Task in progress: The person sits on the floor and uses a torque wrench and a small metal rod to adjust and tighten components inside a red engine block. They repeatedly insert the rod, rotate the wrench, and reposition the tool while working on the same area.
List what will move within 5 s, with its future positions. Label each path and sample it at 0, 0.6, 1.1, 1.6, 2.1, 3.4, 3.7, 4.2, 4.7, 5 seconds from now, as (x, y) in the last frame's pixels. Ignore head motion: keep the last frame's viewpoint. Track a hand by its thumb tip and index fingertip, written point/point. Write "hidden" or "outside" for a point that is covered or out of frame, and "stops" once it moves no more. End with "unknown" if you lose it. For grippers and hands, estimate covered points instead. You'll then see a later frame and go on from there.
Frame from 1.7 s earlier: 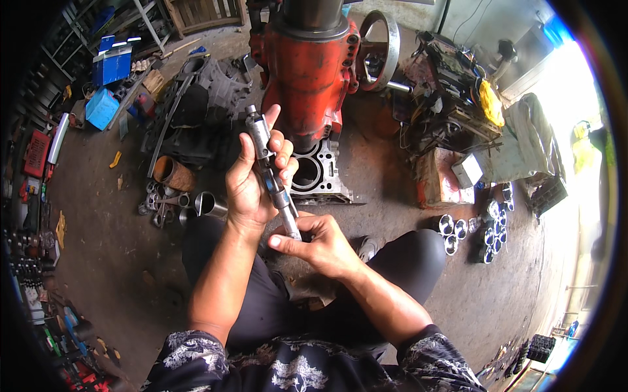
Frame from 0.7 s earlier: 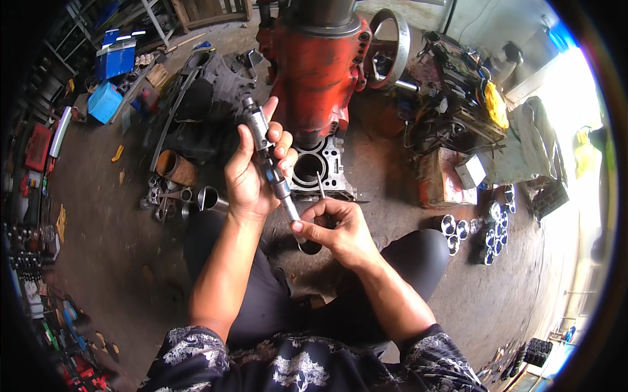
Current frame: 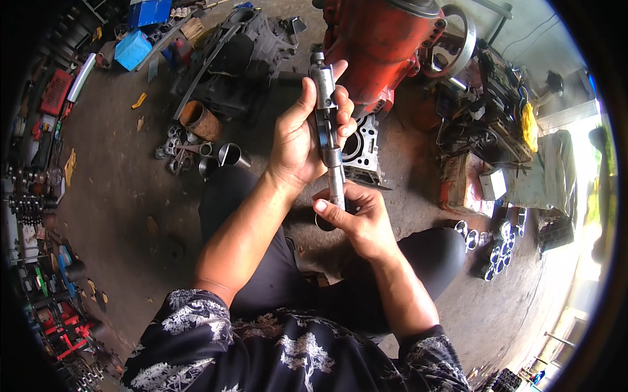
micrometer gauge with black frame: (329, 137) (325, 137) (320, 138) (325, 142) (323, 137) (315, 133) stops
silver cylindrical cutter holder: (323, 86) (319, 85) (313, 86) (320, 89) (318, 86) (306, 80) stops
thin metal rod: (352, 173) (342, 179) (356, 171) (340, 173) (354, 170) (347, 182) (342, 181) hidden hidden hidden
left hand: (298, 77)/(344, 67) (295, 77)/(343, 66) (284, 76)/(336, 62) (291, 78)/(343, 67) (289, 77)/(339, 65) (274, 72)/(324, 56) stops
right hand: (316, 209)/(319, 206) (318, 213)/(319, 207) (333, 202)/(330, 202) (313, 208)/(319, 209) (327, 203)/(330, 208) (324, 204)/(332, 209) (324, 204)/(328, 211) (332, 199)/(320, 215) (335, 197)/(321, 212) unknown

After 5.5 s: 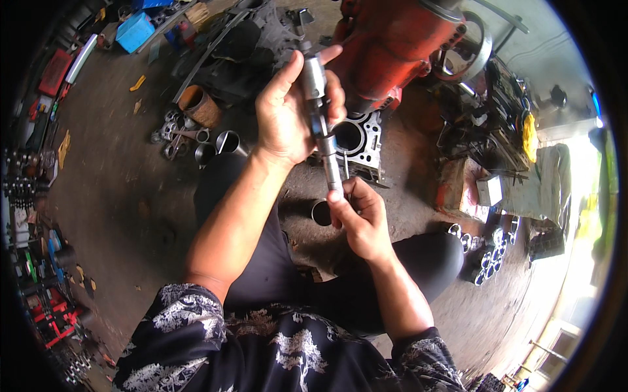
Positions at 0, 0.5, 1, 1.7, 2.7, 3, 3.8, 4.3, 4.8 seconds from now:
micrometer gauge with black frame: (322, 127) (371, 155) (371, 149) (372, 159) stops
silver cylindrical cutter holder: (313, 77) (286, 88) (292, 101) (338, 117) (383, 138) (381, 131) (387, 153) stops
thin metal rod: (347, 171) hidden hidden hidden hidden (510, 142) (471, 127) (464, 134) (472, 133)
left hand: (295, 56)/(337, 55) (304, 62)/(311, 73) (292, 59)/(299, 94) (347, 119)/(343, 128) (382, 122)/(389, 127) (371, 114)/(387, 119) (376, 136)/(392, 137) (380, 137)/(384, 144) (385, 137)/(382, 145)
right hand: (330, 192)/(332, 202) (354, 181)/(360, 191) (355, 166)/(361, 176) (489, 201)/(485, 203) (497, 199)/(494, 197) (493, 145)/(489, 142) (442, 123)/(446, 120) (436, 128)/(442, 123) (442, 129)/(448, 123)

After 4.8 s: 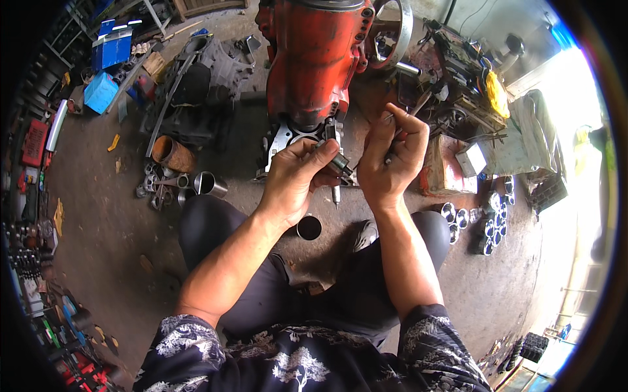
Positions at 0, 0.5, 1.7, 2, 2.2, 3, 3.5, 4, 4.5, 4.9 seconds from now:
silver cylindrical cutter holder: (337, 162) (337, 161) (327, 159) (328, 160) (332, 154) (293, 173) (302, 175) (301, 176) (300, 177) (306, 223)
thin metal rod: (414, 112) (410, 112) (395, 115) (386, 117) (368, 117) (344, 125) (357, 120) (354, 124) (352, 127) (347, 135)
small dark hex key: (355, 167) (354, 168) (348, 162) (346, 163) (347, 159) (310, 165) hidden hidden hidden hidden
left hand: (327, 143)/(329, 151) (329, 142)/(328, 156) (317, 141)/(329, 151) (315, 142)/(327, 150) (325, 151)/(331, 146) (257, 110)/(269, 147) (249, 116)/(276, 149) (214, 151)/(278, 185) (233, 108)/(270, 144) (241, 138)/(270, 169)
right hand: (382, 118)/(387, 110) (378, 122)/(381, 113) (366, 129)/(370, 118) (363, 128)/(363, 123) (353, 123)/(351, 128) (322, 139)/(323, 137) (331, 135)/(336, 127) (297, 153)/(297, 159) (322, 134)/(319, 138) (317, 149)/(316, 146)

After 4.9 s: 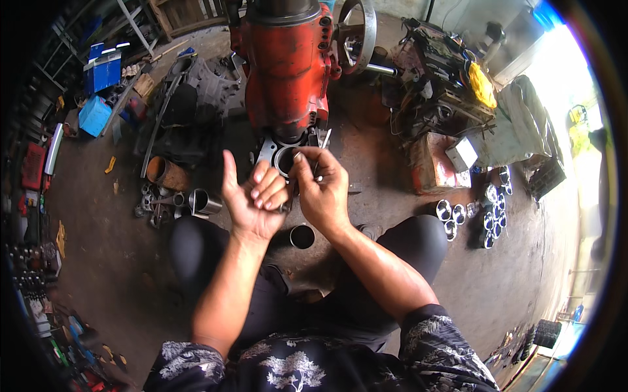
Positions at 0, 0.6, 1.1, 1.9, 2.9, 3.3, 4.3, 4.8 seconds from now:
micrometer gauge with black frame: (311, 172) (311, 172) (311, 172) (313, 157) (303, 177) (300, 179) (233, 159) (226, 163)
silver cylindrical cutter holder: (292, 231) (305, 269) (289, 150) (299, 148) (297, 151) (294, 149) (220, 122) (218, 123)
thin metal rod: (325, 143) (367, 138) (360, 152) hidden hidden hidden (284, 184) (280, 186)
left hand: (224, 154)/(252, 182) (302, 247)/(307, 254) (294, 161)/(288, 145) (309, 155)/(304, 144) (306, 150)/(291, 153) (302, 146)/(288, 149) (196, 123)/(236, 93) (190, 125)/(234, 93)
right hand: (296, 159)/(295, 156) (339, 143)/(332, 139) (331, 152)/(344, 158) (311, 172)/(327, 172) (309, 183)/(322, 180) (304, 186)/(320, 184) (269, 212)/(276, 220) (267, 218)/(275, 222)

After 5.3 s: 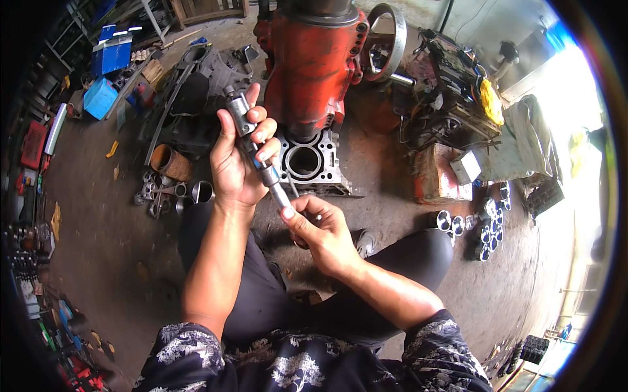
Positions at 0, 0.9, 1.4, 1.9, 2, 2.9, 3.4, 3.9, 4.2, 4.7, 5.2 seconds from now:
thin metal rod: (294, 189) (293, 192) (291, 194) (289, 200) (289, 198) hidden hidden hidden hidden hidden (274, 207)
right hand: (283, 214)/(288, 217) (298, 212)/(284, 224) (289, 217)/(285, 220) (288, 218)/(285, 228) (289, 216)/(282, 229) (300, 213)/(284, 226) (298, 215)/(293, 226) (299, 214)/(285, 228) (300, 212)/(283, 227) (298, 213)/(282, 226) (301, 208)/(280, 229)

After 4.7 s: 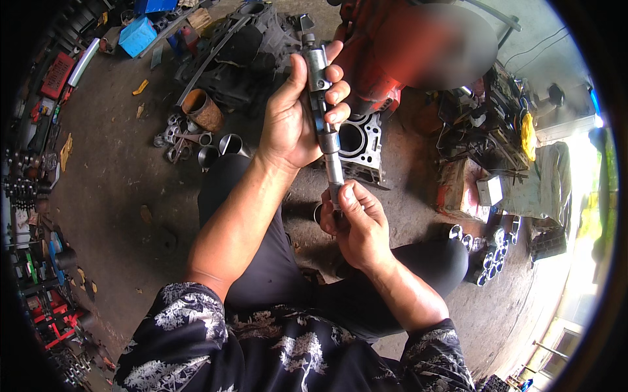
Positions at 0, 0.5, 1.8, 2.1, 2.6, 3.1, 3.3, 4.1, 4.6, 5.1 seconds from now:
micrometer gauge with black frame: (325, 125) (327, 126) (366, 169) stops
silver cylindrical cutter holder: (317, 70) (319, 69) (374, 130) stops
thin metal rod: hidden (323, 174) (457, 139) (439, 146) (447, 141) (448, 128) (452, 127) (441, 126) (440, 125) (446, 126)
small dark hex key: hidden hidden (405, 170) (395, 169) (397, 178) (396, 164) (397, 161) hidden hidden hidden
left hand: (284, 56)/(341, 46) (286, 56)/(341, 47) (361, 110)/(385, 114) (357, 114)/(380, 118) (359, 120)/(383, 126) (358, 118)/(382, 123) stops
right hand: (347, 187)/(326, 196) (352, 182)/(322, 199) (448, 161)/(440, 146) (432, 165)/(424, 150) (435, 161)/(430, 137) (434, 146)/(433, 120) (438, 143)/(435, 119) (427, 140)/(425, 118) (427, 140)/(425, 117) (432, 139)/(430, 116)

